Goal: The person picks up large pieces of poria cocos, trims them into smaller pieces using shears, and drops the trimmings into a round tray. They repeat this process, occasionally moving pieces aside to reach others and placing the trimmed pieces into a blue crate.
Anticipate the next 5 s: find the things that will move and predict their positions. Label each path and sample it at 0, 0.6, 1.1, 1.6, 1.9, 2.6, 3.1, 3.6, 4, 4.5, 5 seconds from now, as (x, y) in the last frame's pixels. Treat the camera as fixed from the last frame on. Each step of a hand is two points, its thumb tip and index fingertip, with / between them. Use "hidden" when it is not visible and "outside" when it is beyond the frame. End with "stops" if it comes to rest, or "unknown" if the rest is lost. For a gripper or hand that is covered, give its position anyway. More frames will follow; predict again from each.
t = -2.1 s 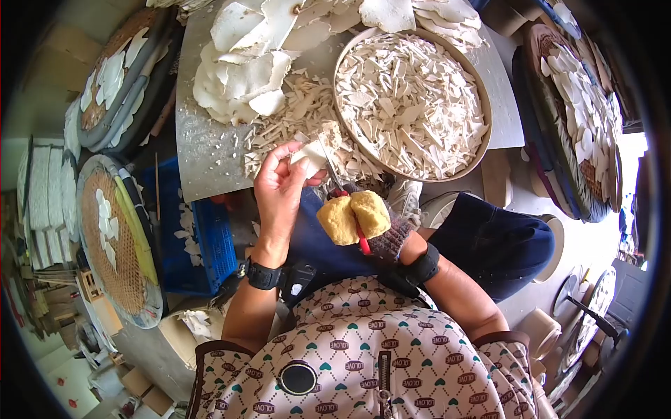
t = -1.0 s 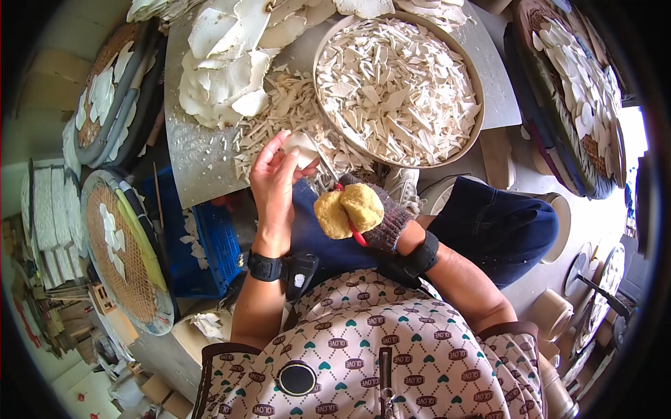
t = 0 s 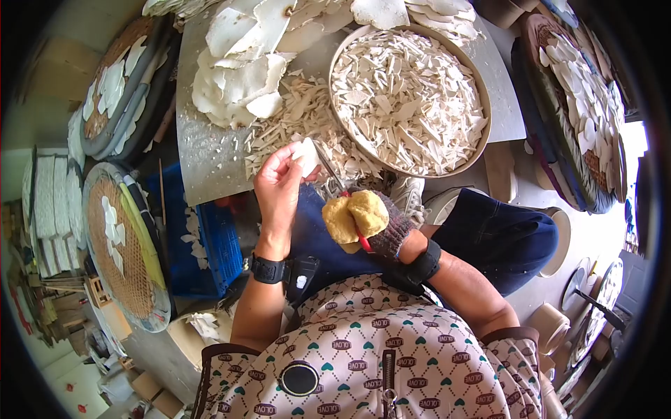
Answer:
red-handled shears with yellow padding: (347, 199) (345, 200) (346, 203) (341, 215) (335, 230) (350, 223) (342, 227) (352, 234) (351, 228) (358, 201) (352, 207)
small white poria piece: (306, 155) (306, 154) (305, 157) (183, 220) hidden hidden hidden hidden hidden hidden hidden
small oval poria piece: (264, 105) (264, 105) (264, 105) (264, 105) (264, 105) (275, 156) hidden hidden hidden hidden hidden
irregular white poria piece: hidden hidden hidden hidden hidden hidden hidden (238, 115) (239, 149) (317, 167) (307, 156)
left hand: (302, 158)/(300, 144) (299, 157)/(296, 145) (298, 158)/(294, 147) (175, 217)/(170, 207) (238, 124)/(229, 113) (259, 161)/(257, 148) (196, 293)/(186, 287) (245, 126)/(233, 110) (225, 147)/(225, 133) (313, 176)/(298, 146) (306, 165)/(291, 147)
right hand: (339, 235)/(336, 214) (339, 238)/(334, 214) (340, 244)/(338, 220) (341, 244)/(338, 223) (339, 260)/(332, 234) (355, 255)/(345, 229) (347, 252)/(340, 235) (357, 263)/(348, 241) (357, 257)/(348, 234) (364, 214)/(349, 204) (350, 237)/(343, 220)

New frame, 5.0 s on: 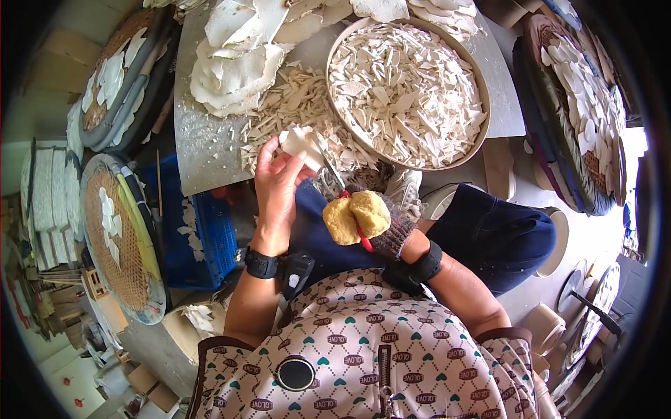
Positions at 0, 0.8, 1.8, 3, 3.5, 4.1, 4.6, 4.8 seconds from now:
red-handled shears with yellow padding: (347, 198) (342, 194) (341, 180) (333, 191) (332, 194) (340, 231) (347, 230) (349, 226)
irregular white poria piece: (302, 146) (302, 142) (306, 147) (301, 156) (226, 187) hidden hidden hidden
left hand: (301, 154)/(287, 136) (301, 152)/(288, 135) (298, 156)/(294, 139) (293, 150)/(291, 134) (218, 188)/(219, 177) (308, 97)/(308, 79) (221, 48)/(218, 40) (218, 36)/(219, 27)
right hand: (344, 228)/(338, 211) (337, 233)/(333, 212) (338, 202)/(331, 191) (329, 213)/(325, 206) (333, 215)/(327, 208) (347, 257)/(335, 239) (357, 258)/(344, 246) (359, 254)/(347, 242)

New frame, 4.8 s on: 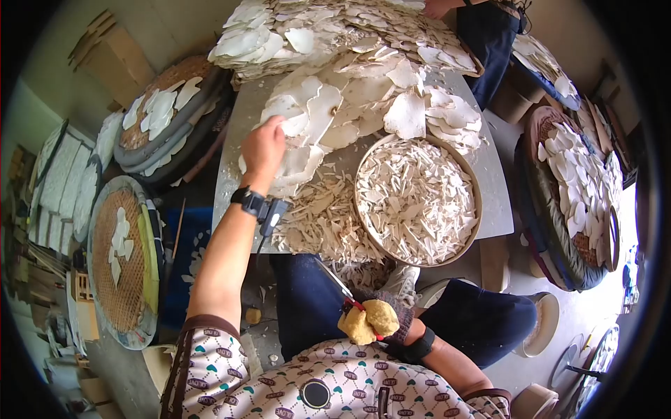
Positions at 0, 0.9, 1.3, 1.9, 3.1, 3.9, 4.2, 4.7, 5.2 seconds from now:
red-handled shears with yellow padding: (355, 304) (365, 276) (361, 278) (363, 282) (364, 274) (366, 271) (363, 294) (377, 279) (359, 273)
large white poria slice: (285, 114) (339, 214) (349, 218) (348, 220) (340, 210) (321, 192) (312, 187) stops
angular poria offcut: hidden hidden hidden hidden hidden (366, 223) (366, 223) (349, 215) (346, 227)
left hand: (279, 130)/(281, 121) (326, 232)/(319, 216) (339, 238)/(320, 210) (321, 223)/(322, 212) (337, 233)/(338, 226) (317, 218)/(304, 201) (332, 215)/(329, 199) (341, 220)/(339, 215) (341, 232)/(335, 213)
right hand: (360, 326)/(352, 316) (374, 286)/(360, 277) (357, 300)/(349, 290) (359, 305)/(354, 293) (364, 286)/(357, 277) (379, 280)/(363, 274) (360, 309)/(353, 294) (374, 285)/(367, 279) (352, 287)/(349, 276)

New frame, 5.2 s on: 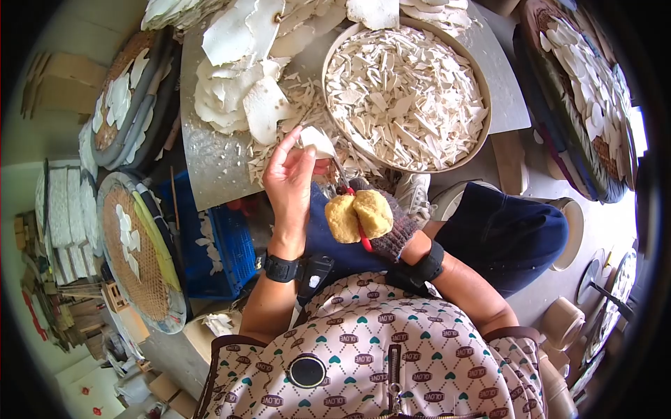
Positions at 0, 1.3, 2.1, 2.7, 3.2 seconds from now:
red-handled shears with yellow padding: (351, 195) (337, 218) (345, 204) (348, 194) (349, 185)
large white poria slice: (267, 108) (267, 108) (289, 123) (328, 135) (330, 134)
left hand: (312, 150)/(301, 128) (184, 202)/(176, 193) (276, 157)/(263, 138) (306, 155)/(297, 133) (308, 156)/(302, 138)
right hand: (345, 214)/(341, 200) (345, 253)/(335, 223) (346, 228)/(339, 219) (345, 226)/(338, 210) (348, 207)/(340, 199)

